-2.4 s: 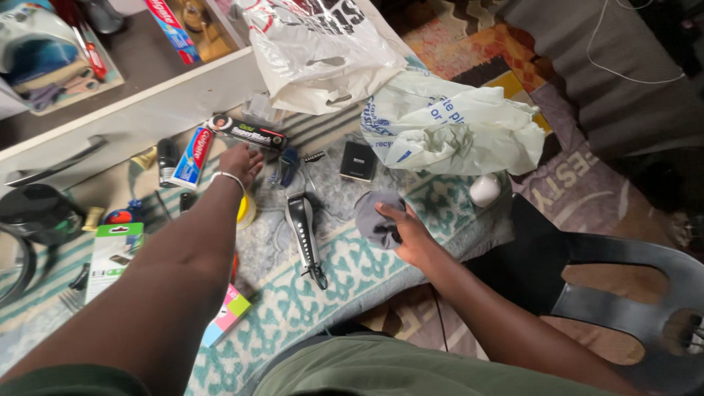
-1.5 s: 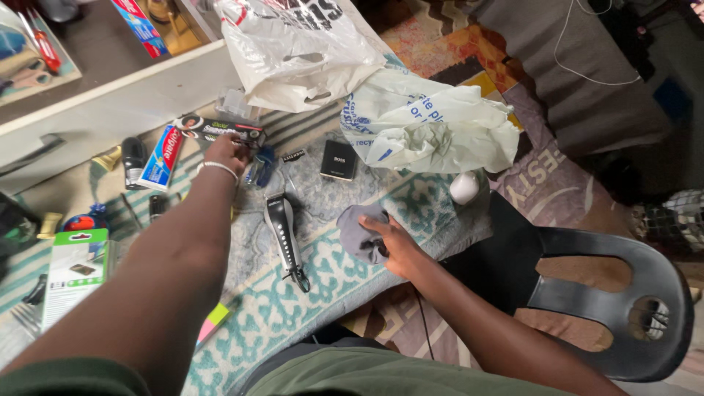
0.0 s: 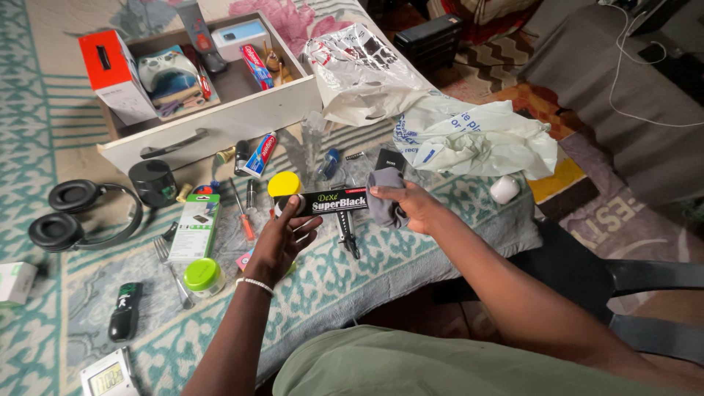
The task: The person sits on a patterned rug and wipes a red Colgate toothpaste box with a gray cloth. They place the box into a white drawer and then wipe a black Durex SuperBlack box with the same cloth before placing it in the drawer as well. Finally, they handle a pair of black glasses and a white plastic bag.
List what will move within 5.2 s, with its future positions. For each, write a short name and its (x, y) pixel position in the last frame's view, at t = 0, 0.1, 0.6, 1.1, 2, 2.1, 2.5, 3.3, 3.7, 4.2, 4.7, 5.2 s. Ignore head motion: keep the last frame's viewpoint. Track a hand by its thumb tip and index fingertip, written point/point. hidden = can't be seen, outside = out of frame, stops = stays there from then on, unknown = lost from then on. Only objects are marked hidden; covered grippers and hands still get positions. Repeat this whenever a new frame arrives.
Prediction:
black SuperBlack box: (323, 202) (328, 207) (330, 249) (315, 272) (296, 237) (296, 240) (301, 230) (296, 231) (295, 233) (301, 225) (294, 230) (291, 232)
gray cloth: (385, 197) (387, 199) (384, 218) (373, 222) (319, 213) (320, 213) (325, 194) (333, 198) (331, 197) (275, 233) (281, 237) (285, 231)
left hand: (293, 199)/(304, 205) (288, 207)/(304, 211) (309, 272)/(305, 266) (322, 299)/(297, 274) (301, 256)/(288, 245) (302, 255)/(289, 245) (304, 246)/(291, 234) (299, 250)/(286, 234) (299, 246)/(285, 234) (299, 245)/(293, 236) stops
right hand: (375, 191)/(375, 184) (379, 192)/(377, 185) (375, 215)/(374, 198) (365, 201)/(375, 192) (328, 220)/(311, 206) (326, 221)/(313, 207) (330, 199)/(331, 181) (331, 194)/(332, 187) (328, 201)/(331, 190) (291, 246)/(279, 231) (298, 247)/(285, 233) (292, 241)/(291, 227)

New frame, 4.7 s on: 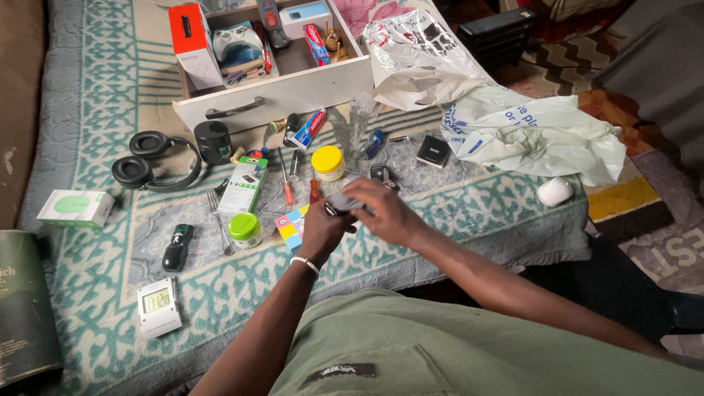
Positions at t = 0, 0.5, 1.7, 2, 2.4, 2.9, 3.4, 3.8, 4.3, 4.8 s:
black SuperBlack box: (354, 199) (352, 199) (349, 199) (341, 201) (342, 197) (337, 206) (346, 200) stops
gray cloth: (343, 201) (348, 196) (359, 185) (334, 194) (321, 200) (356, 195) (380, 182) (340, 196) (362, 186) (363, 185)
left hand: (356, 214)/(353, 208) (355, 215)/(354, 208) (352, 211)/(343, 203) (348, 208)/(344, 204) (339, 212)/(335, 207) (342, 218)/(332, 208) (349, 218)/(339, 202) (352, 211)/(341, 204) (353, 217)/(345, 203) (353, 217)/(344, 207)
right hand: (357, 212)/(347, 198) (354, 205)/(353, 194) (362, 190)/(363, 179) (350, 200)/(342, 187) (332, 208)/(323, 192) (357, 201)/(355, 195) (380, 193)/(382, 180) (350, 205)/(346, 186) (368, 192)/(365, 182) (356, 190)/(365, 181)

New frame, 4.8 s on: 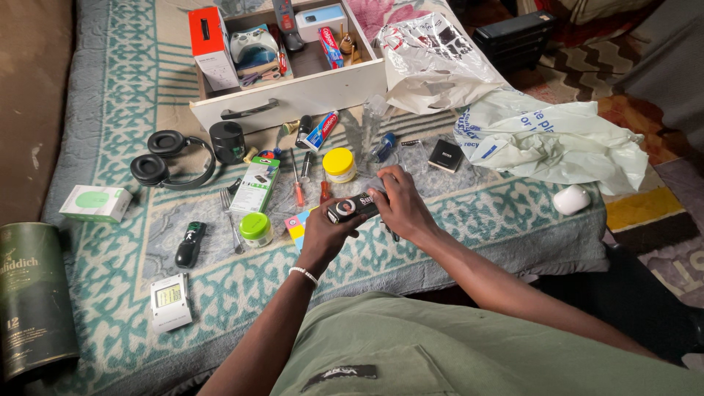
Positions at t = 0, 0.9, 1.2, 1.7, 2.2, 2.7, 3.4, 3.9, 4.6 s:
black SuperBlack box: (357, 205) (357, 209) (355, 208) (371, 200) (363, 206) (363, 205) (372, 206) (376, 192) (364, 201)
gray cloth: (376, 186) (376, 197) (366, 202) (345, 212) (360, 202) (357, 201) (392, 191) (348, 207) (391, 189)
right hand: (369, 192)/(378, 183) (373, 204)/(372, 193) (381, 207)/(362, 194) (375, 215)/(343, 206) (378, 207)/(360, 191) (379, 204)/(355, 192) (400, 197)/(395, 186) (358, 215)/(343, 202) (392, 195)/(394, 185)

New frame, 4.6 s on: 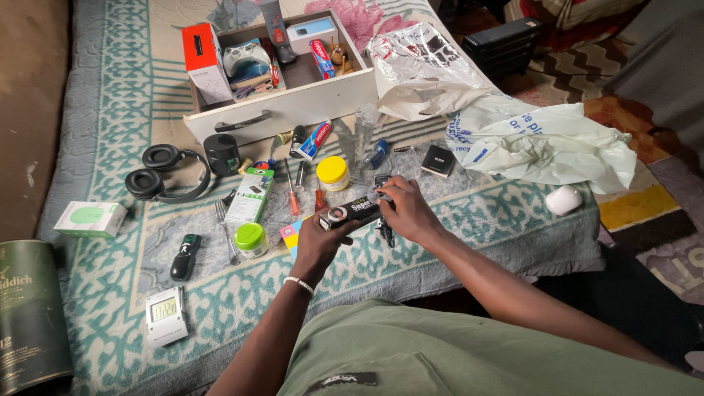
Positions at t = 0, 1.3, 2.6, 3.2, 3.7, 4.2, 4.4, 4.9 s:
black SuperBlack box: (353, 210) (353, 210) (353, 207) (366, 202) (362, 207) stops
gray cloth: (381, 197) (334, 218) (409, 200) (409, 210) (412, 218) (408, 220) stops
left hand: (357, 225)/(349, 217) (350, 229)/(346, 218) (344, 220)/(341, 223) (344, 205)/(345, 225) (355, 231)/(332, 214) (361, 233)/(334, 208) (358, 229)/(332, 208) (360, 233)/(338, 211)
right hand: (381, 203)/(383, 194) (345, 224)/(334, 213) (411, 181)/(405, 184) (402, 183)/(398, 185) (401, 190)/(398, 203) (398, 194)/(394, 205) stops

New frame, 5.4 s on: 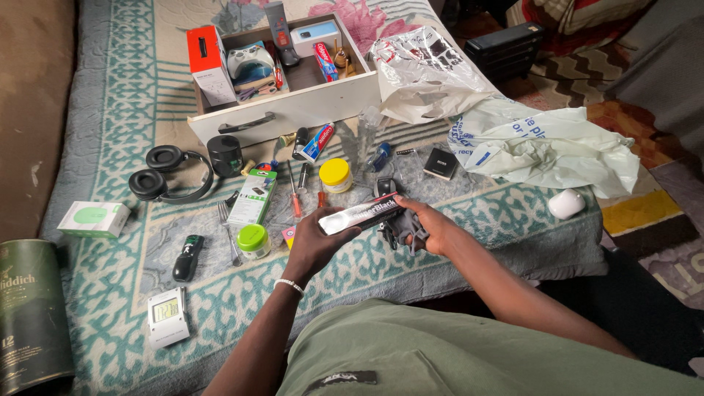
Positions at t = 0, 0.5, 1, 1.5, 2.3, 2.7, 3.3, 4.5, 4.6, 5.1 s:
black SuperBlack box: (362, 213) (352, 214) (351, 210) (342, 212) (343, 227) (350, 221) stops
gray cloth: (409, 227) (360, 211) (335, 210) (405, 193) (360, 218) (382, 197) (386, 201) (381, 206) stops
left hand: (358, 233)/(341, 213) (358, 228)/(343, 215) (352, 222)/(340, 211) (339, 232)/(321, 218) (353, 239)/(335, 223) stops
right hand: (398, 197)/(396, 210) (359, 216)/(352, 201) (346, 215)/(333, 204) (405, 186)/(406, 180) (359, 223)/(360, 207) (393, 211)/(385, 197) (381, 204)/(389, 202) (383, 211)/(384, 201) stops

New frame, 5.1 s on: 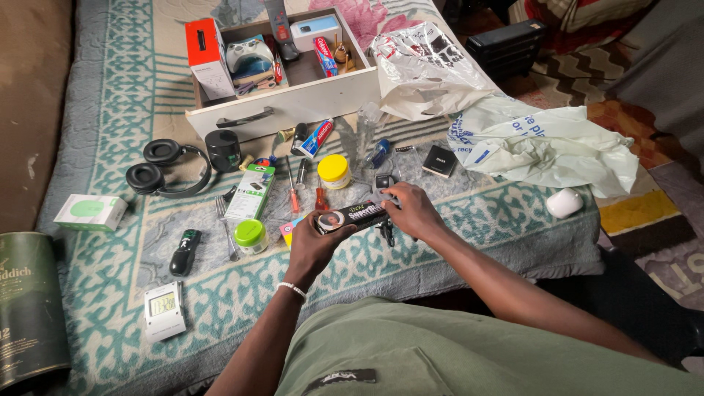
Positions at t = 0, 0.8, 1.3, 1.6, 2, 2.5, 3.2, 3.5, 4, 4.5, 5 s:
black SuperBlack box: (353, 216) (352, 214) (353, 213) (347, 216) (357, 213) (357, 214) (358, 212) (356, 215) (350, 215) (339, 220) (348, 217)
gray cloth: (382, 199) (380, 196) (378, 198) (352, 208) (386, 195) (385, 194) (341, 218) (385, 192) (377, 193) (353, 216) (371, 200)
right hand: (384, 203)/(385, 192) (382, 204)/(383, 191) (372, 205)/(370, 190) (358, 214)/(355, 200) (382, 202)/(384, 190) (383, 199)/(379, 186) (353, 229)/(344, 212) (384, 198)/(380, 182) (376, 199)/(370, 185) (371, 221)/(346, 212) (376, 202)/(369, 189)

